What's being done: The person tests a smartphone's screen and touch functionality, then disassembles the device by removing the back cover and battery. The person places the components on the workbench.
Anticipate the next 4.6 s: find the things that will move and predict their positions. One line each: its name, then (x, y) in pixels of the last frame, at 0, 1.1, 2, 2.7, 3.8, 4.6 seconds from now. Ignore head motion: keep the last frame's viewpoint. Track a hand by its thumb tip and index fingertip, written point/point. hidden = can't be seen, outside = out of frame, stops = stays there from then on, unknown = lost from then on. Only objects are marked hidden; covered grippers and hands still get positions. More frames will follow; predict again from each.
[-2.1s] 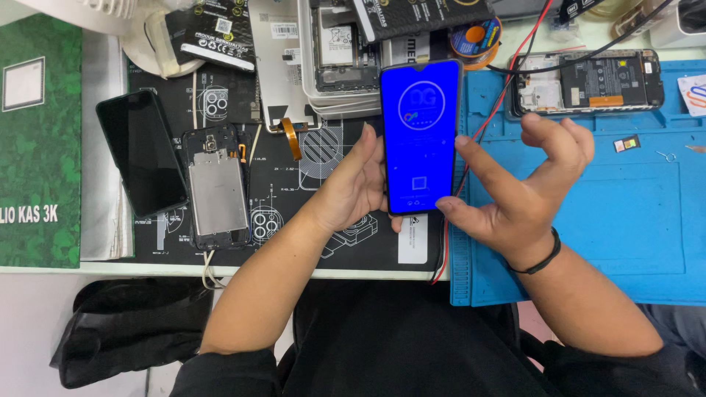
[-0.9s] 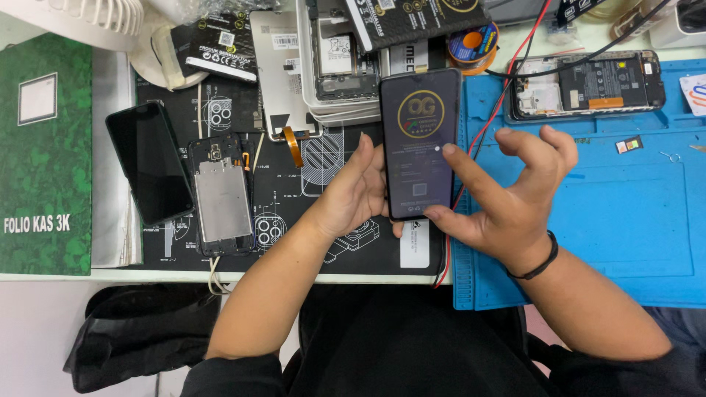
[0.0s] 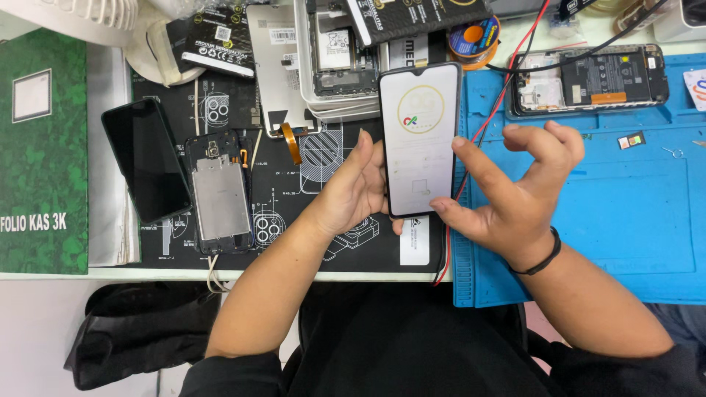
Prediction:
right hand: (429, 202)/(459, 145) (427, 201)/(459, 138) (427, 202)/(454, 149) (430, 202)/(465, 145) (450, 173)/(458, 164) (453, 189)/(457, 166)

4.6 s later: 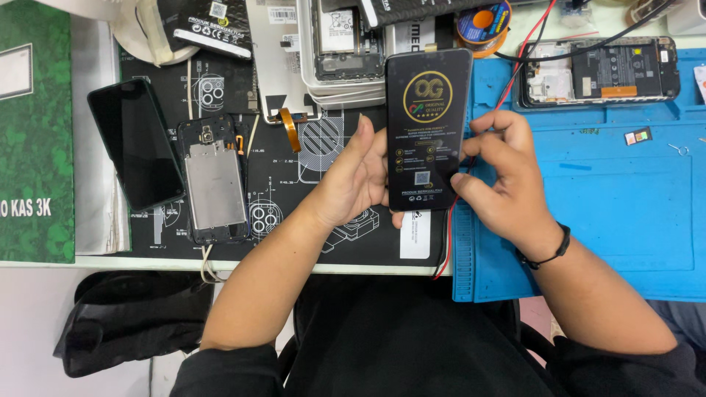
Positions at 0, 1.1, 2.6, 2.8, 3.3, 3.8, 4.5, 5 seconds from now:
smartphone with gold OG logo screen film: (427, 131) (429, 136) (432, 135) (447, 127) (446, 124) stops
left hand: (357, 117)/(429, 134) (417, 161)/(427, 142) (439, 195)/(424, 109) (434, 180)/(437, 111) (425, 175)/(423, 104) (418, 164)/(417, 102) stops
right hand: (457, 182)/(463, 159) (442, 172)/(444, 139) (461, 167)/(466, 116) (454, 158)/(472, 100) (466, 161)/(473, 97) (464, 161)/(474, 91) (455, 166)/(475, 88) (457, 168)/(473, 89)

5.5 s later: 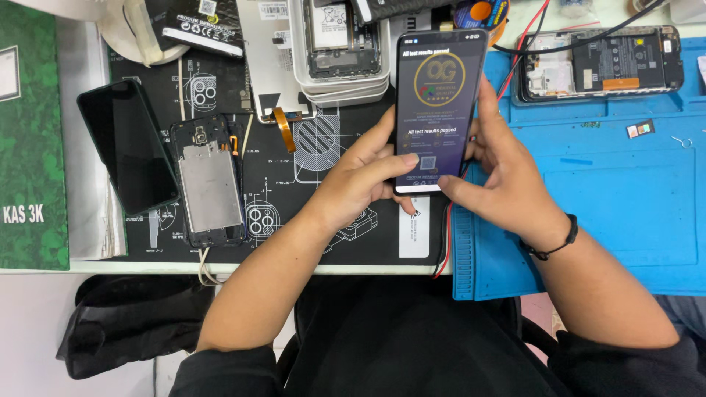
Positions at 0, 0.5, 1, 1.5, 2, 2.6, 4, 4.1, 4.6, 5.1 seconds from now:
right hand: (445, 182)/(479, 73) (449, 157)/(484, 71) (441, 191)/(485, 73) (453, 175)/(484, 76) (452, 160)/(484, 74) (453, 157)/(483, 84) (425, 189)/(431, 139) (429, 184)/(435, 135) (441, 173)/(456, 128) (440, 175)/(454, 130)

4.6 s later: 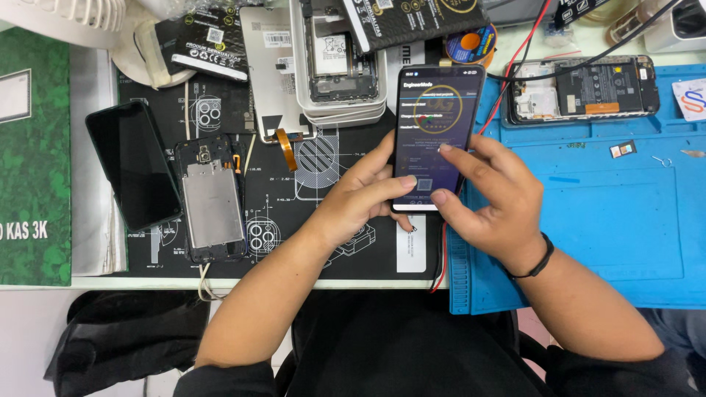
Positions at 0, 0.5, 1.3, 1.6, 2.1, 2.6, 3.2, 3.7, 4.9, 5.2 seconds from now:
left hand: (410, 181)/(410, 121) (411, 182)/(412, 122) (412, 186)/(413, 124) (413, 189)/(414, 127) (417, 190)/(420, 128) (417, 193)/(430, 131) (396, 158)/(422, 120) (378, 143)/(413, 122) (366, 138)/(414, 126) (370, 141)/(412, 125)
right hand: (434, 191)/(447, 149) (433, 192)/(445, 151) (435, 186)/(457, 129) (440, 178)/(477, 111) (442, 174)/(487, 102) (443, 176)/(508, 101) (440, 184)/(466, 119) (437, 191)/(440, 152) (431, 201)/(433, 153) (429, 203)/(437, 144)

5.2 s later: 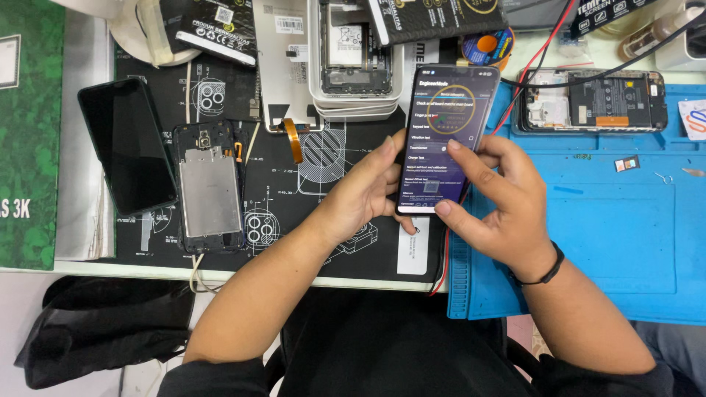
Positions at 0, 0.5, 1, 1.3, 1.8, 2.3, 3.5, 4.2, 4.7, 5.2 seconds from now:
left hand: (384, 139)/(423, 125) (394, 153)/(434, 145) (389, 144)/(442, 149) (387, 143)/(439, 152) (383, 142)/(437, 155) (380, 137)/(440, 145) (377, 133)/(439, 143) (368, 126)/(436, 146) (365, 127)/(429, 137) (366, 128)/(433, 138)
right hand: (437, 206)/(451, 147) (434, 212)/(454, 143) (433, 187)/(463, 129) (426, 178)/(460, 116) (425, 175)/(459, 113) (440, 189)/(472, 133) (422, 228)/(427, 169) (396, 207)/(404, 127) (401, 233)/(403, 162) (404, 254)/(401, 193)

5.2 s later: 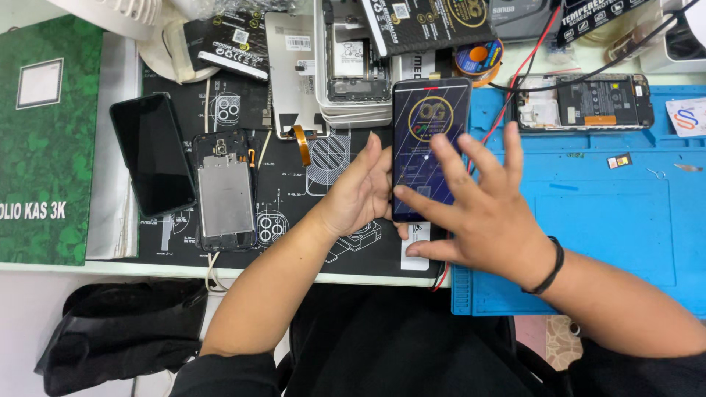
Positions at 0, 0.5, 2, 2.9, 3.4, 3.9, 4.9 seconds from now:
smartphone with gold OG logo screen film: (429, 150) (428, 147) (427, 156) (429, 157) (430, 158) (434, 149) (438, 133)
left hand: (367, 134)/(429, 145) (368, 133)/(431, 150) (365, 135)/(431, 156) (367, 138)/(432, 157) (368, 139)/(433, 156) (371, 135)/(438, 153) (370, 117)/(441, 138)
right hand: (405, 251)/(400, 192) (436, 243)/(440, 182) (432, 251)/(442, 198) (429, 222)/(437, 163) (422, 200)/(429, 133) unknown

